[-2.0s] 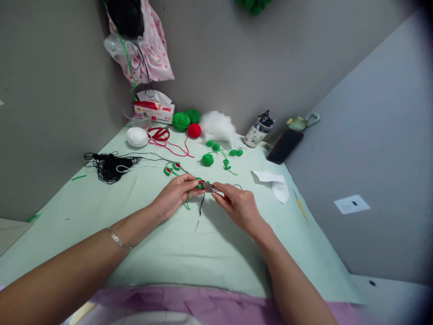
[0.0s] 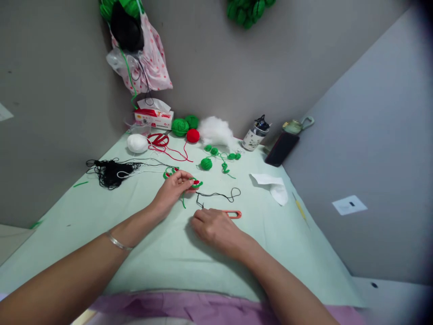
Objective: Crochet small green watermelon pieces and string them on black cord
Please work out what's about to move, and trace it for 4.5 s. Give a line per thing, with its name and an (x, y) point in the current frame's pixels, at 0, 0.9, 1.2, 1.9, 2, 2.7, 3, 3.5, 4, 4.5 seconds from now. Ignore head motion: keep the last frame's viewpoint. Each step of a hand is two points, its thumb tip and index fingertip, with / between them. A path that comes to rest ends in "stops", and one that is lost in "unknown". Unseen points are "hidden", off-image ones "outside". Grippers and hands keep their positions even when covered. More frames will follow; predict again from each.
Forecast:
crocheted watermelon slice: (196, 184) (199, 186) (169, 175) stops
crocheted watermelon slice: (167, 174) (167, 174) (167, 174) (167, 174) (167, 174) (167, 172) (158, 162) (203, 186) stops
black cord with needle: (213, 195) (212, 192) (217, 192) (225, 192) (224, 192) (214, 194) (214, 195) (214, 195) (214, 202) (214, 202)
left hand: (198, 180)/(193, 179) (198, 184)/(196, 181) (211, 204)/(213, 191) (212, 208)/(206, 210) (213, 209)/(206, 211) (170, 176)/(167, 174) (162, 165)/(159, 160) (201, 185)/(198, 184) (204, 187)/(196, 187) (204, 188)/(204, 186)
right hand: (201, 223)/(198, 229) (223, 183)/(217, 181) (228, 183)/(225, 169) (244, 175)/(241, 171) (244, 174)/(241, 172) (241, 176)/(235, 178) (240, 175)/(234, 176) (217, 188)/(217, 193) (210, 193)/(210, 199) (211, 194)/(211, 200)

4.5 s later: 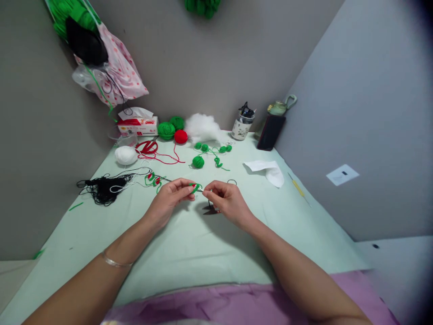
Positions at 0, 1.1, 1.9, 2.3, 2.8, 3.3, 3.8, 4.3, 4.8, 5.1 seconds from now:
crocheted watermelon slice: (196, 188) (198, 192) (198, 196) (197, 193) (196, 192) (199, 194) (195, 198) (194, 205) (195, 199) (200, 191)
black cord with needle: (208, 199) (209, 201) (209, 204) (206, 202) (207, 203) (207, 201) (205, 206) (202, 192) (197, 190) (206, 200)
left hand: (195, 187)/(196, 185) (198, 190)/(200, 189) (199, 191)/(201, 195) (198, 190)/(198, 190) (196, 189)/(197, 188) (198, 191)/(199, 189) (197, 187)/(195, 193) (200, 197)/(200, 189) (191, 183)/(192, 179) (199, 190)/(201, 189)
right hand: (204, 192)/(205, 198) (204, 193)/(206, 199) (204, 196)/(205, 199) (203, 194)/(202, 197) (207, 196)/(201, 197) (205, 193)/(207, 197) (202, 198)/(204, 201) (199, 205)/(201, 207) (203, 200)/(203, 201) (205, 191)/(205, 193)

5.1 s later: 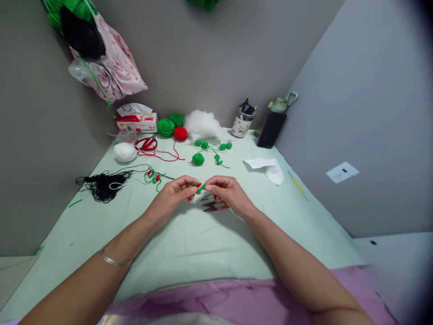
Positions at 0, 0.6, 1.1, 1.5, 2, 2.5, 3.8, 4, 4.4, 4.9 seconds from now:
crocheted watermelon slice: (200, 188) (199, 193) (206, 206) (204, 202) (203, 203) (204, 202) (197, 189) (199, 193) stops
black cord with needle: (206, 197) (206, 202) (209, 212) (216, 190) (218, 189) (218, 188) (202, 196) (204, 199) (205, 198) (205, 195)
left hand: (199, 187)/(201, 186) (201, 194)/(199, 195) (206, 204)/(205, 207) (205, 200)/(204, 202) (205, 201)/(205, 202) (205, 200)/(204, 201) (199, 191)/(195, 190) (202, 195)/(200, 193) (198, 194)/(202, 194) (196, 195)/(203, 196)
right hand: (205, 187)/(205, 190) (204, 193)/(198, 193) (206, 185)/(207, 188) (223, 168)/(225, 172) (231, 163)/(232, 168) (231, 163)/(232, 167) (210, 198)/(205, 192) (207, 196)/(204, 192) (213, 187)/(204, 178) (209, 188)/(207, 191)

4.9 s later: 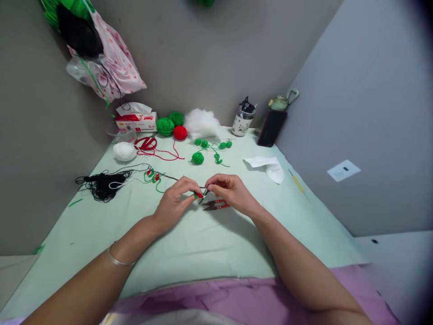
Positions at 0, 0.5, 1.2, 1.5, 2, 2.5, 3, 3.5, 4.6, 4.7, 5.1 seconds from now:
crocheted watermelon slice: (199, 194) (198, 192) (202, 192) (200, 192) (201, 191) (201, 187) (195, 183) (194, 182) (198, 184) (198, 184) (200, 186)
black cord with needle: (204, 194) (206, 199) (203, 201) (206, 188) (214, 185) (207, 193) (204, 189) (202, 187) (204, 188) stops
left hand: (195, 195)/(202, 195) (198, 194)/(200, 192) (202, 195)/(202, 192) (203, 195)/(202, 192) (203, 193)/(201, 192) (199, 187)/(197, 185) (195, 184)/(193, 186) (193, 181)/(192, 185) (195, 184)/(196, 186) (195, 184)/(196, 186) (198, 187)/(199, 188)
right hand: (208, 187)/(207, 190) (208, 183)/(209, 188) (206, 181)/(205, 188) (212, 173)/(213, 180) (222, 167)/(223, 173) (208, 180)/(210, 185) (208, 180)/(206, 184) (210, 184)/(205, 187) (207, 187)/(203, 187) (207, 187)/(202, 187) (204, 187)/(206, 187)

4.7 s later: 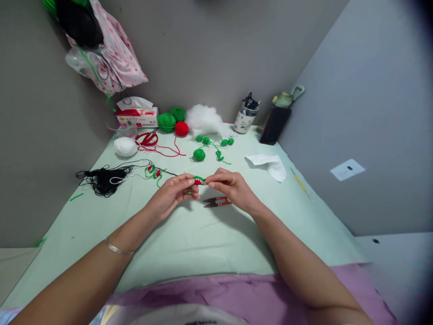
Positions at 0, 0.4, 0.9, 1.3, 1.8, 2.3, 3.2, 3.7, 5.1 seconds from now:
black cord with needle: (205, 184) (206, 181) (204, 182) (209, 186) (205, 188) (204, 191) (207, 193) hidden hidden
left hand: (196, 180)/(197, 182) (200, 184)/(200, 185) (203, 187)/(198, 191) (201, 185)/(195, 187) (197, 181)/(193, 180) (199, 183)/(195, 181) (199, 191)/(202, 188) (201, 184)/(198, 182) (202, 192)/(195, 190)
right hand: (209, 184)/(204, 184) (206, 183)/(207, 183) (209, 188)/(199, 191) (216, 174)/(216, 180) (210, 182)/(206, 186) (209, 186)/(205, 189) (208, 181)/(203, 180) (204, 186)/(200, 185) (205, 183)/(203, 188)

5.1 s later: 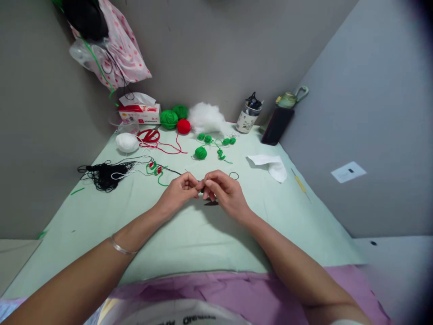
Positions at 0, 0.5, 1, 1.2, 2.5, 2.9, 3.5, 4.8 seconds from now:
left hand: (203, 189)/(196, 187) (201, 181)/(197, 180) (201, 181)/(195, 180) (201, 182)/(197, 182) (202, 186)/(201, 183) (202, 185)/(202, 182) (202, 183)/(201, 181) (200, 181)/(197, 179)
right hand: (207, 180)/(205, 185) (213, 177)/(212, 180) (213, 181)/(209, 187) (215, 181)/(212, 190) (212, 184)/(210, 185) (210, 184)/(208, 185) (208, 181)/(209, 183) (216, 175)/(212, 176)

